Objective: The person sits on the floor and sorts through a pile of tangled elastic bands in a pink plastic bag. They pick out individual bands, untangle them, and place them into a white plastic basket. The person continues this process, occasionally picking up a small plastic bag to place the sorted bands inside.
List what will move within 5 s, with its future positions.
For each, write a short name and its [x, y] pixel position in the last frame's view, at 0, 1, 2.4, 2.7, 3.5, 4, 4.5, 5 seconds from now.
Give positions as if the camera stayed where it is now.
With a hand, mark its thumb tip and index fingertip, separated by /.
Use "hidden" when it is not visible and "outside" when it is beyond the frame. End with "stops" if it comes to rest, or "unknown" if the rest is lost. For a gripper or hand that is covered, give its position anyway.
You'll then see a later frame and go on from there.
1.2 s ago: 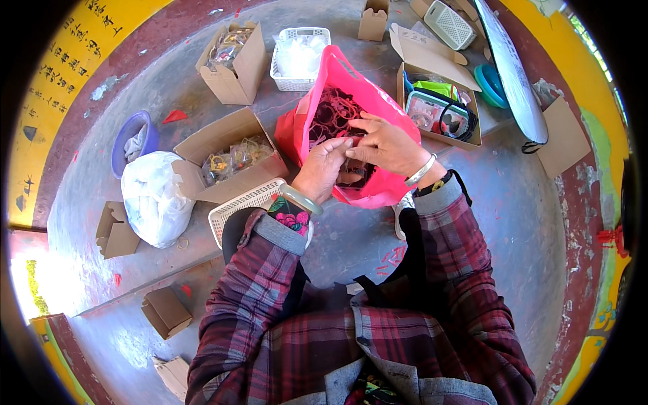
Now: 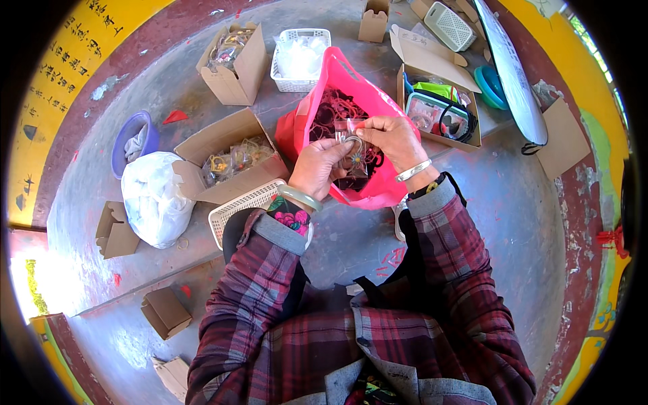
left hand: [348, 145]/[353, 143] [352, 146]/[356, 145] [345, 136]/[348, 137] [352, 142]/[357, 143] [343, 137]/[352, 141] [333, 131]/[344, 132] [336, 135]/[345, 138] [344, 142]/[350, 137]
right hand: [359, 131]/[357, 134] [357, 130]/[355, 132] [360, 153]/[358, 139] [360, 161]/[363, 157] [367, 156]/[359, 139] [357, 135]/[355, 136] [365, 139]/[361, 136] [363, 140]/[361, 139]

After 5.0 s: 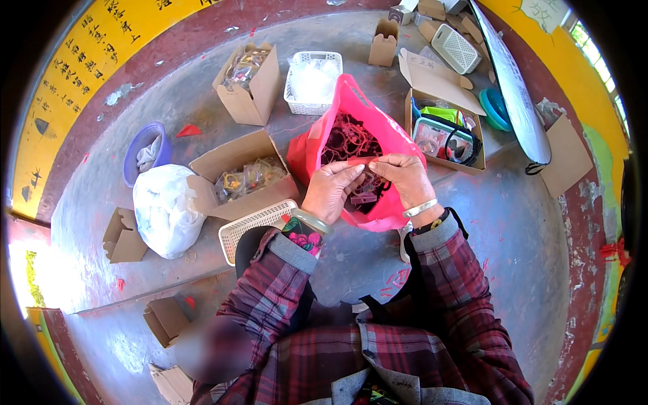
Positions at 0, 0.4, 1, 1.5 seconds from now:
right hand: [373, 165]/[371, 164] [376, 161]/[371, 162] [380, 155]/[376, 157] [393, 147]/[386, 150]

